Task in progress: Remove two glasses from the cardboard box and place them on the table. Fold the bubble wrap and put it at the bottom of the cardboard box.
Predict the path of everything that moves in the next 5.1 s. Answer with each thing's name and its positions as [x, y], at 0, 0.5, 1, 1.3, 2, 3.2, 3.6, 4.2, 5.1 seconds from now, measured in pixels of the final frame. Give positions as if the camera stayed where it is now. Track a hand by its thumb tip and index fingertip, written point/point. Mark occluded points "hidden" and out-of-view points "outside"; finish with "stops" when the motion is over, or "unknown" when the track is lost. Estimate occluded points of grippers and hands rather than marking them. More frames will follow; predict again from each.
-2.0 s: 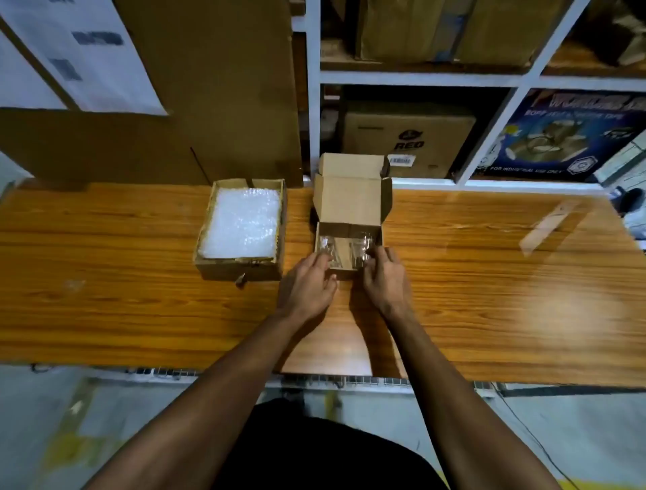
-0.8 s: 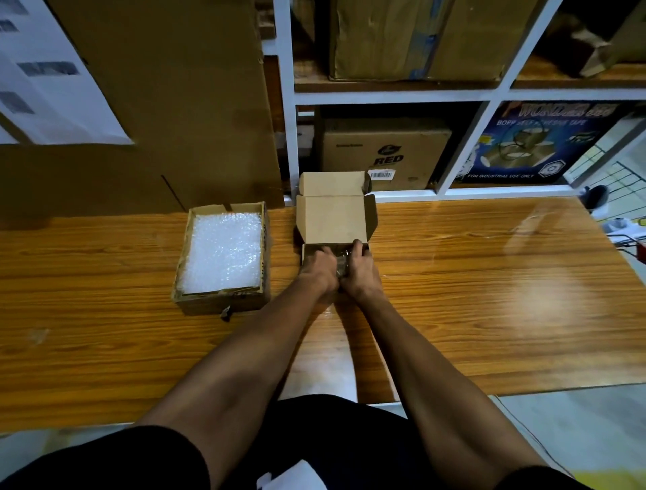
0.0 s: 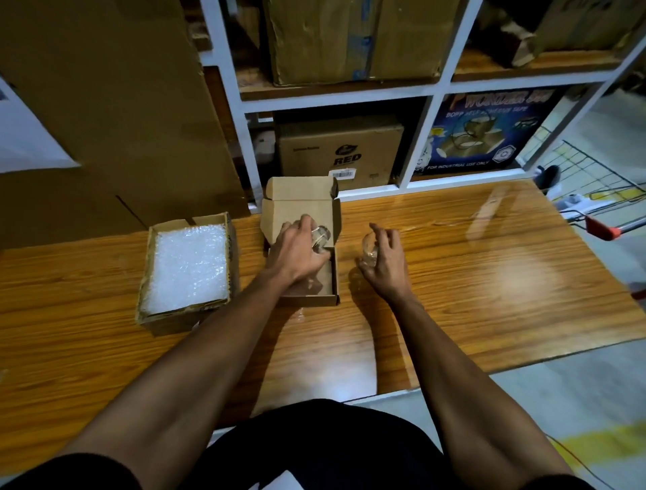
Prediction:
small clear drinking glass: [319, 238] hidden hidden hidden hidden [383, 250] stops
small clear drinking glass: [370, 250] [412, 261] [415, 252] stops
bubble wrap sheet: [187, 267] [187, 267] [187, 267] [187, 267] [187, 267] [187, 267] [187, 267] [192, 261] [213, 230]
left hand: [326, 252]/[314, 227] [389, 262]/[393, 234] [389, 257]/[401, 222] [384, 258]/[400, 223] [375, 247]/[374, 222] [308, 285]/[283, 257] [285, 272]/[278, 254] [204, 277]/[195, 264] [180, 228]/[181, 230]
right hand: [360, 263]/[374, 223] [407, 274]/[417, 238] [413, 262]/[424, 233] [416, 257]/[423, 229] [399, 243]/[403, 223] [324, 281]/[332, 255] [308, 270]/[312, 250] [216, 278]/[221, 262] [218, 218]/[217, 227]

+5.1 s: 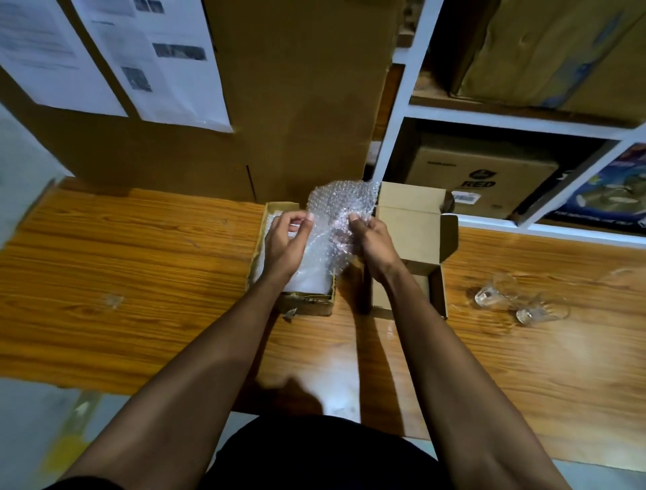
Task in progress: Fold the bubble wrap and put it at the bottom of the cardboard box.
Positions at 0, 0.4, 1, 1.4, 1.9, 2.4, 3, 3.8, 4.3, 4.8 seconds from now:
bubble wrap sheet: [338, 226] [366, 233] [409, 257] [414, 262] [417, 275] [413, 283] [407, 288] [408, 290] [410, 280] [410, 285]
left hand: [311, 218]/[308, 219] [342, 227]/[345, 227] [380, 231]/[385, 223] [395, 259]/[389, 241] [389, 252]/[378, 248] [393, 275]/[375, 256] [389, 284]/[386, 265] [405, 285]/[401, 273] [416, 291]/[406, 276] [415, 303]/[400, 279]
right hand: [348, 217]/[342, 224] [386, 224]/[376, 227] [444, 233]/[443, 237] [444, 261]/[442, 247] [454, 253]/[453, 256] [441, 284]/[447, 260] [434, 292]/[436, 270] [418, 298]/[414, 280] [414, 298]/[411, 275] [415, 301]/[417, 280]

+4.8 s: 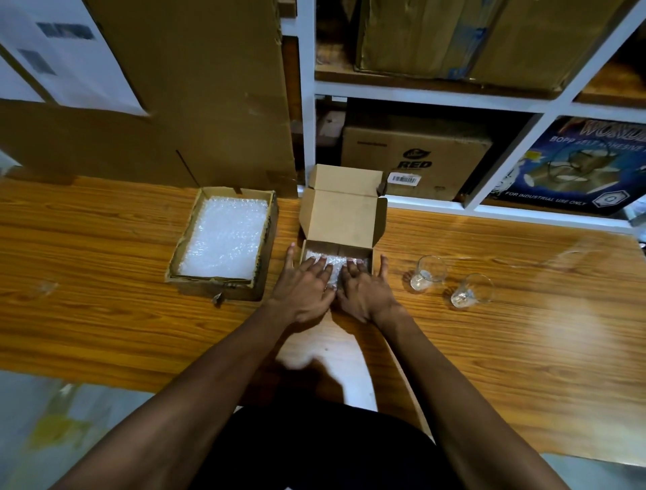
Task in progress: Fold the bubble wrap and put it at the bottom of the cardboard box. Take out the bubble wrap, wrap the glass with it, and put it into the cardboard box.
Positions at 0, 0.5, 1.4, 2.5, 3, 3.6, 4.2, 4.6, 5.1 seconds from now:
bubble wrap sheet: [225, 237] [225, 237] [225, 237] [234, 235] [234, 234] [231, 234] [223, 224] [227, 200] [251, 192]
left hand: [334, 286]/[328, 263] [329, 305]/[323, 274] [327, 313]/[333, 267] [231, 249]/[223, 235] [219, 240]/[223, 231] [213, 242]/[213, 233] [205, 190]/[200, 191] [210, 174]/[210, 178] [224, 198]/[217, 188]
right hand: [335, 285]/[346, 264] [345, 295]/[346, 274] [335, 316]/[349, 266] [243, 250]/[251, 237] [242, 244]/[252, 224] [239, 222]/[244, 212] [234, 214]/[232, 206] [228, 193]/[235, 186] [271, 179]/[276, 172]

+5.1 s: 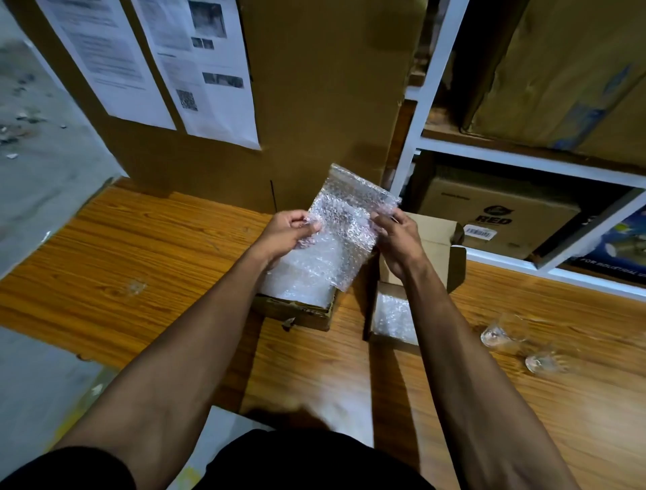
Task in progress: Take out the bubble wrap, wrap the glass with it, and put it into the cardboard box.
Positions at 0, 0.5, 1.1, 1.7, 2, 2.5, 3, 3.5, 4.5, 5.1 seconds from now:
bubble wrap sheet: [341, 226] [366, 259] [376, 249] [377, 253] [377, 252] [377, 252] [384, 263] [387, 264] [395, 268] [404, 275]
left hand: [322, 229]/[311, 218] [343, 247]/[343, 250] [335, 254]/[333, 245] [344, 249]/[333, 239] [342, 256]/[323, 236] [339, 252]/[336, 238] [333, 255]/[345, 253] [344, 263]/[350, 249] [391, 255]/[387, 248] [389, 245]/[392, 246]
right hand: [369, 217]/[373, 212] [388, 231]/[389, 244] [421, 228]/[415, 232] [423, 250]/[422, 243] [426, 250]/[424, 244] [420, 248]/[420, 244] [438, 259]/[430, 256] [428, 254]/[434, 236] [401, 261]/[398, 249] [414, 262]/[404, 255]

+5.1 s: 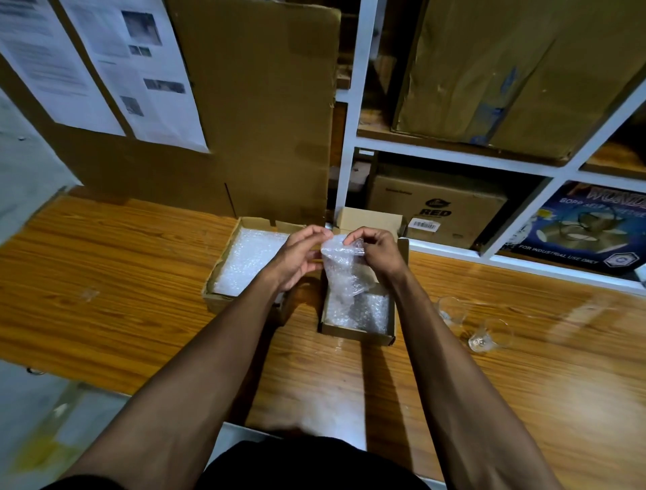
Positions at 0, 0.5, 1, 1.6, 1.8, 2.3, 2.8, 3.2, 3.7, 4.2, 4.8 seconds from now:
small clear drinking glass: [450, 312] [450, 312] [450, 312] [450, 312] [450, 312] [450, 312] [450, 312] [450, 312] [450, 312] [473, 319] [470, 316]
bubble wrap sheet: [343, 265] [337, 259] [340, 259] [343, 257] [343, 255] [346, 252] [364, 252] [420, 278] [448, 301] [448, 308] [452, 310]
left hand: [329, 237]/[332, 238] [329, 239]/[326, 229] [330, 245]/[333, 235] [330, 248]/[331, 234] [333, 252]/[334, 238] [330, 251]/[336, 242] [357, 259]/[356, 241] [411, 278]/[417, 264] [444, 297]/[448, 284] [448, 307]/[456, 296] [460, 326]/[453, 311]
right hand: [355, 253]/[343, 246] [339, 243]/[338, 240] [350, 247]/[343, 236] [344, 255]/[347, 241] [350, 256]/[348, 243] [350, 246]/[347, 243] [366, 264]/[369, 248] [436, 296]/[433, 274] [448, 323]/[457, 298] [447, 324]/[454, 298] [453, 321]/[456, 298]

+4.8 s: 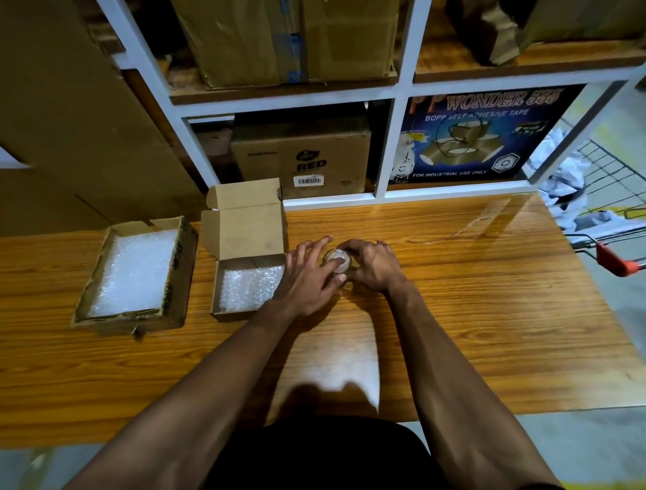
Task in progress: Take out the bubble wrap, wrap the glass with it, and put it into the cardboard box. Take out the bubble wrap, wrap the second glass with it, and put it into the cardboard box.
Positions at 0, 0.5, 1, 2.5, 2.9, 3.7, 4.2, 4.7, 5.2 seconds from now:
bubble wrap sheet: [133, 273] [133, 273] [133, 273] [148, 268] [153, 267] [137, 257] [151, 245] [182, 248] [214, 233]
left hand: [341, 277]/[339, 262] [340, 279]/[333, 266] [339, 281]/[334, 274] [152, 270]/[143, 262] [155, 277]/[146, 267] [126, 264]/[120, 262] [117, 239]/[107, 233] [159, 238]/[158, 232] [186, 241]/[180, 222]
right hand: [335, 273]/[340, 248] [336, 271]/[340, 244] [342, 252]/[347, 251] [167, 271]/[164, 265] [162, 273]/[155, 264] [145, 249]/[151, 241] [148, 233]/[146, 233] [184, 242]/[192, 232] [226, 242]/[228, 220]

